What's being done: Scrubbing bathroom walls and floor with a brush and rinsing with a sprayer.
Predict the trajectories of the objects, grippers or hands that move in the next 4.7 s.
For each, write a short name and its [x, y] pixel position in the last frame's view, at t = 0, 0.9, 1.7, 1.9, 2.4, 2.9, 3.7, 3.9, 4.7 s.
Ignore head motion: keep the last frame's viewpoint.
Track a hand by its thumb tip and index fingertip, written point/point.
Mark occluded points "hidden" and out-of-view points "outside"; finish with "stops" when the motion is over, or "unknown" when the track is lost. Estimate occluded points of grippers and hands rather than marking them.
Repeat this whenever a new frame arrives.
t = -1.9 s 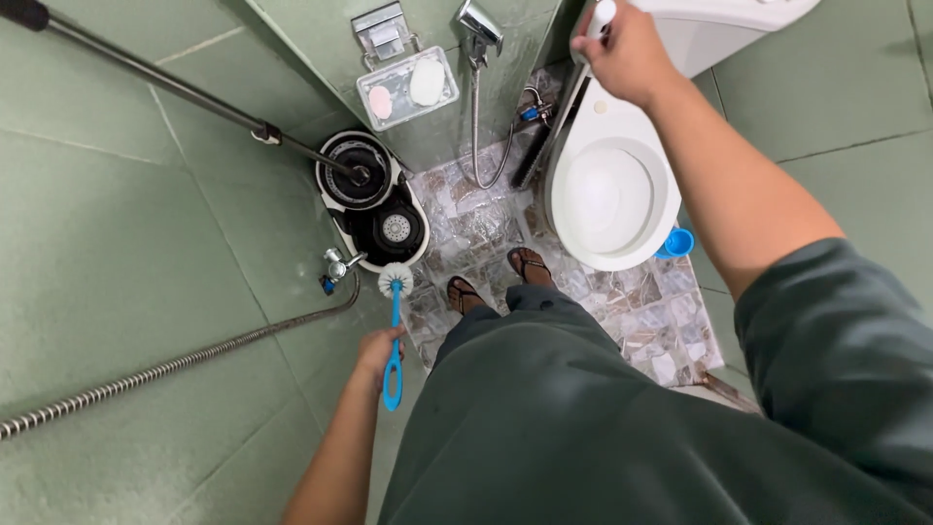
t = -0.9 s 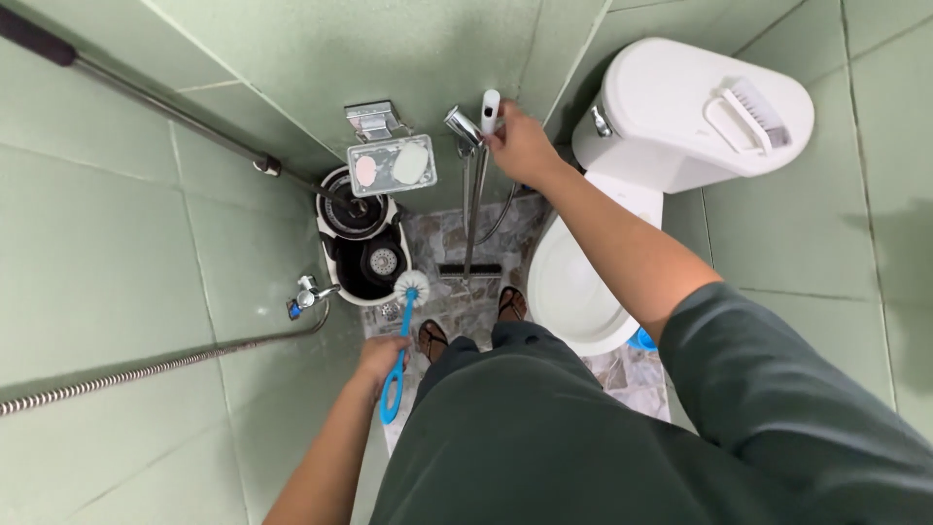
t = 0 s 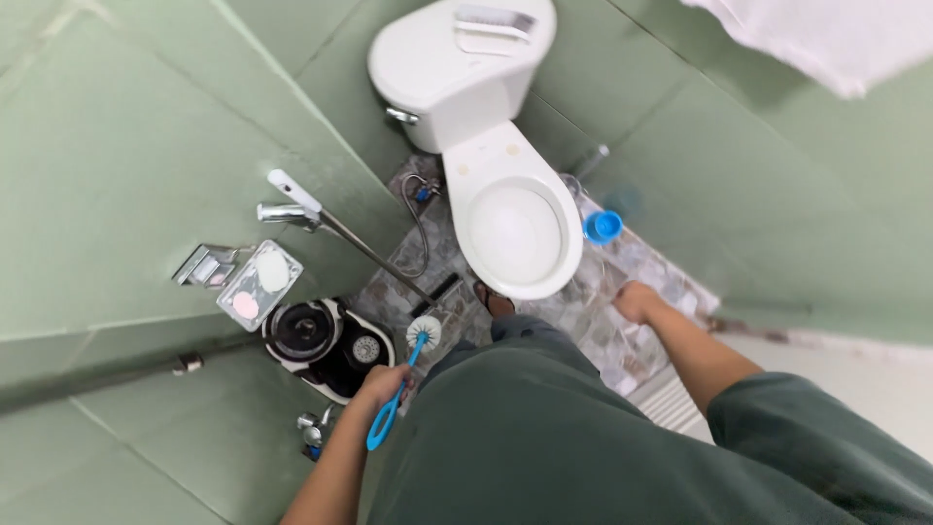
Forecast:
blue toilet brush: [407, 370] [413, 387] [449, 438] [489, 454] [507, 477] [492, 481] [466, 464] [460, 462] outside
chrome bidet sprayer: [289, 216] [289, 216] [289, 206] [292, 204] [298, 196] [298, 196] [377, 212] [433, 351] [433, 488]
left hand: [407, 373]/[409, 386] [420, 391]/[415, 403] [462, 437]/[475, 451] [494, 447]/[509, 458] [511, 468]/[529, 478] [500, 473]/[518, 485] [494, 485]/[493, 488] [483, 482]/[490, 486] outside
right hand: [612, 305]/[618, 306] [592, 382]/[599, 376] [298, 224]/[289, 199] [295, 222]/[287, 196] [340, 201]/[335, 190] [314, 229]/[312, 217] [375, 229]/[383, 228] [425, 369]/[443, 351] [425, 511]/[437, 473]

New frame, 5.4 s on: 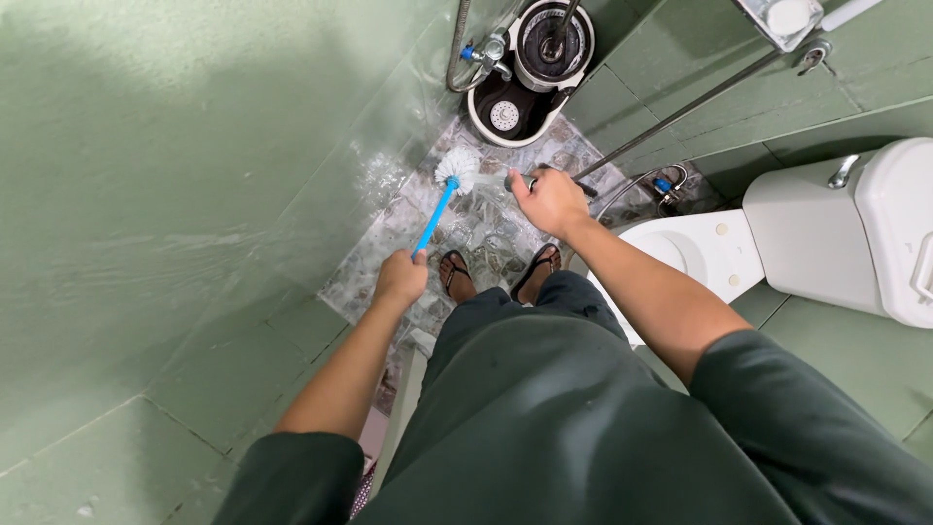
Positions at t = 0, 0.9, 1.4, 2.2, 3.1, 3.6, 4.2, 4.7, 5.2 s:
blue toilet brush: [430, 229] [423, 234] [433, 226] [448, 194] [474, 163] [496, 191] [520, 223] [509, 228] [468, 233]
chrome bidet sprayer: [525, 182] [527, 166] [539, 156] [503, 183] [523, 193] [589, 162] [619, 238] [779, 264] [877, 209]
left hand: [421, 251]/[414, 262] [421, 243]/[417, 257] [431, 230]/[432, 246] [455, 197]/[456, 205] [490, 180]/[493, 188] [465, 238]/[459, 233] [484, 256]/[476, 252] [503, 253]/[494, 260] [464, 260]/[454, 268]
right hand: [512, 172]/[530, 194] [513, 156]/[543, 194] [525, 147]/[537, 169] [486, 179]/[509, 201] [511, 191]/[525, 201] [579, 146]/[587, 176] [615, 223]/[611, 254] [786, 248]/[752, 267] [894, 183]/[843, 203]

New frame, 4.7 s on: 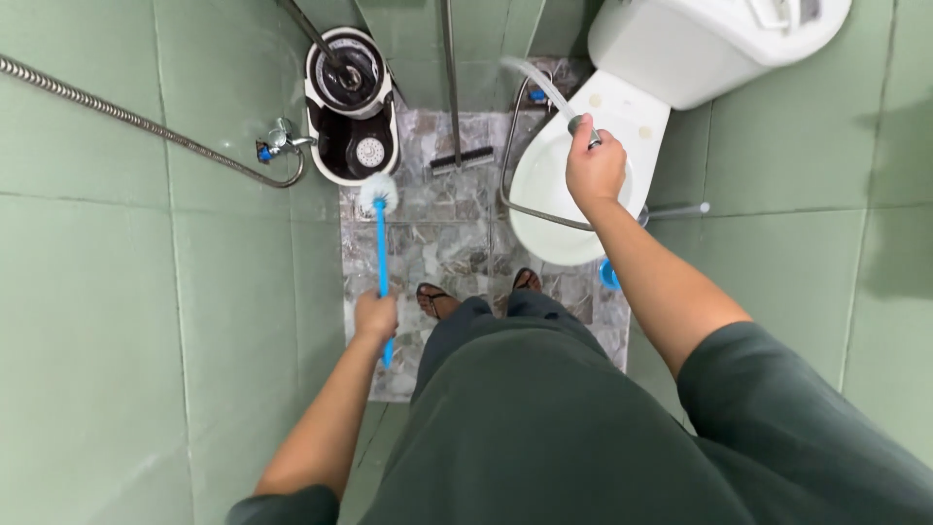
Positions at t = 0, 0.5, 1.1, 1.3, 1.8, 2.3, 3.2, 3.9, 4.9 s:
blue toilet brush: [383, 268] [362, 295] [337, 237] [338, 230] [349, 223] [348, 229] [363, 240] [467, 181] [407, 202]
chrome bidet sprayer: [588, 134] [608, 31] [443, 46] [520, 18] outside outside [561, 117] [469, 218] [578, 120]
left hand: [394, 292]/[394, 302] [376, 318]/[375, 329] [333, 264]/[328, 271] [334, 253]/[331, 256] [340, 247]/[336, 249] [335, 251]/[331, 253] [357, 258]/[353, 263] [477, 191]/[470, 198] [407, 227]/[410, 228]
right hand: [576, 120]/[575, 151] [589, 4]/[586, 44] [425, 21]/[453, 52] outside/[518, 33] outside/[587, 14] outside [550, 98]/[557, 137] [453, 209]/[470, 233] [552, 102]/[576, 116]

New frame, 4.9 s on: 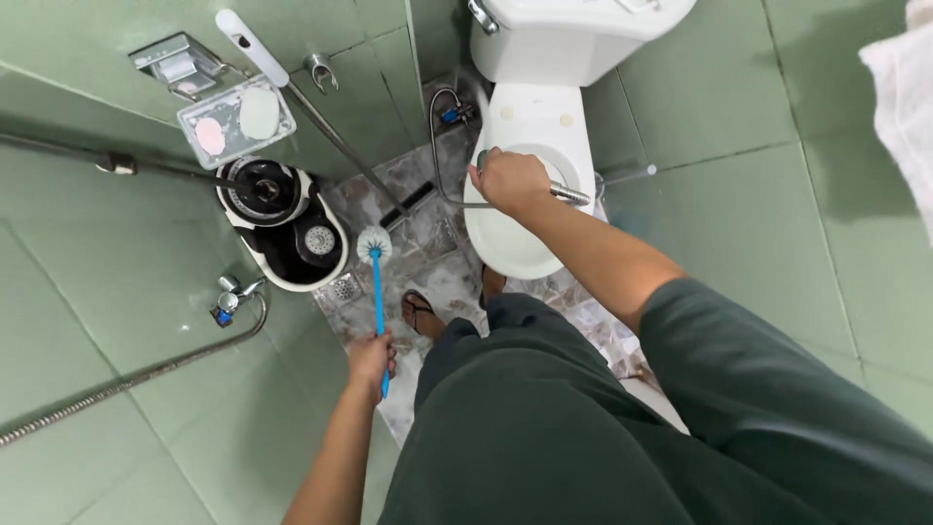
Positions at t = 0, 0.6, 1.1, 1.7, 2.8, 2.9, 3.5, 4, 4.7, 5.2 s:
blue toilet brush: [379, 309] [414, 281] [414, 282] [415, 283] [422, 270] [424, 265] [449, 212] [491, 282] [632, 365] [661, 358]
chrome bidet sprayer: [503, 172] [511, 147] [510, 102] [536, 98] [546, 153] [548, 158] [456, 289] [465, 271] [621, 406] [662, 406]
left hand: [391, 333]/[394, 332] [427, 316]/[429, 308] [428, 317]/[427, 308] [428, 320]/[426, 312] [428, 309]/[428, 315] [428, 305]/[430, 305] [451, 259]/[454, 258] [478, 315]/[465, 292] [640, 423]/[616, 405] [679, 417]/[646, 406]
right hand: [471, 168]/[500, 168] [485, 154]/[512, 149] [495, 99]/[517, 112] [522, 89]/[541, 115] [537, 144]/[546, 169] [537, 151]/[547, 175] [458, 228]/[446, 241] [487, 272]/[477, 275] [635, 353]/[623, 361] [650, 350]/[647, 355]

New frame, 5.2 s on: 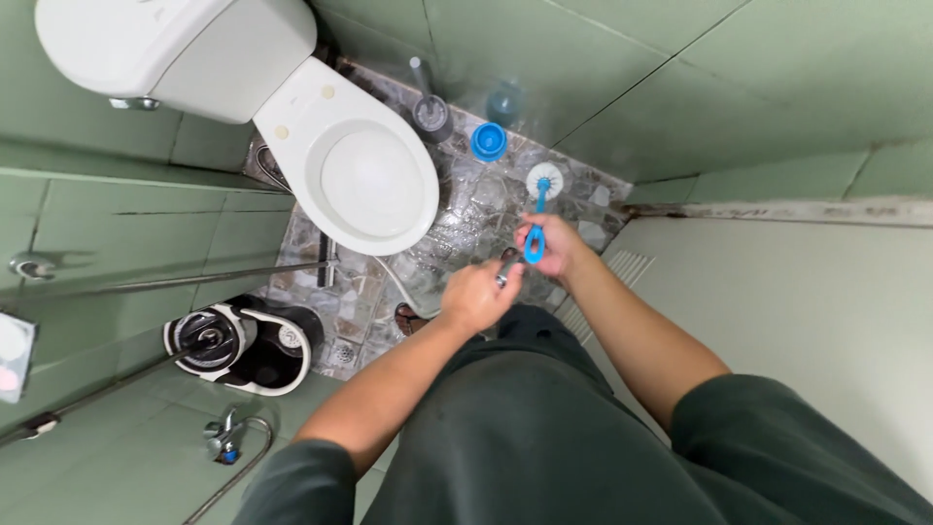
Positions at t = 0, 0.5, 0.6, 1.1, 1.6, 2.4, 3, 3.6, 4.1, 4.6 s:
blue toilet brush: [539, 211] [506, 210] [501, 209] [505, 162] [513, 152] [510, 175] [525, 167] [500, 160] [533, 163] [520, 133]
chrome bidet sprayer: [504, 270] [477, 249] [470, 234] [431, 170] [437, 182] [450, 189] [456, 191] [464, 188] [466, 186] [472, 183]
blue toilet brush holder: [488, 141] [488, 141] [488, 141] [488, 141] [488, 141] [488, 141] [492, 149] [507, 192] [533, 163] [533, 163]
left hand: [519, 268]/[500, 279] [492, 237]/[476, 253] [480, 223]/[464, 239] [436, 160]/[432, 187] [443, 172]/[438, 194] [459, 180]/[456, 195] [463, 187]/[458, 195] [471, 183]/[466, 190] [474, 182]/[467, 186] [479, 180]/[472, 182]
right hand: [525, 214]/[525, 220] [508, 225]/[508, 225] [499, 230]/[500, 217] [506, 180]/[510, 172] [524, 170]/[520, 156] [489, 144]/[500, 153] [481, 158]/[489, 154] [485, 165]/[504, 175] [524, 148]/[524, 146] [532, 123]/[529, 123]

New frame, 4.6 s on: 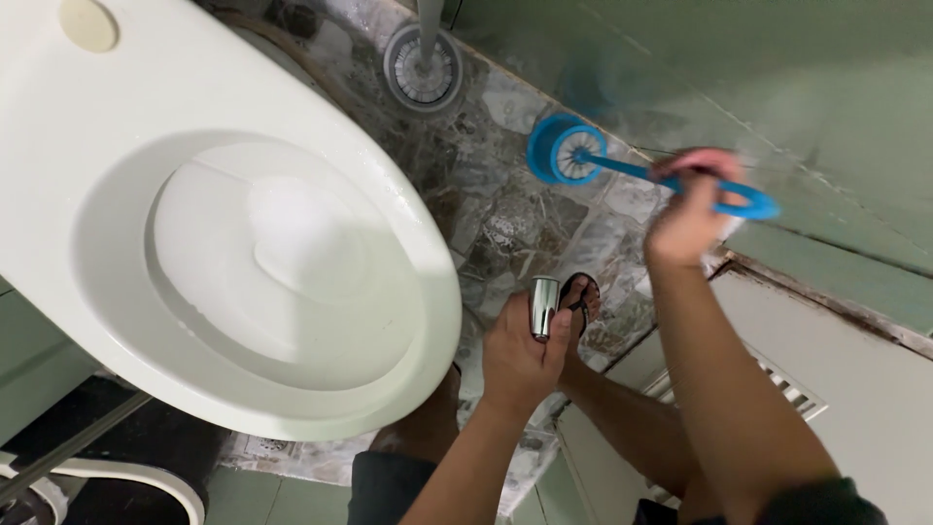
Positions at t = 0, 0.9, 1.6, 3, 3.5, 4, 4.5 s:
blue toilet brush: [656, 176] [711, 231] stops
chrome bidet sprayer: [544, 309] outside hidden hidden hidden hidden hidden
left hand: [565, 314]/[540, 299] outside unknown
right hand: [707, 167]/[700, 165] [622, 288]/[618, 287] outside outside unknown

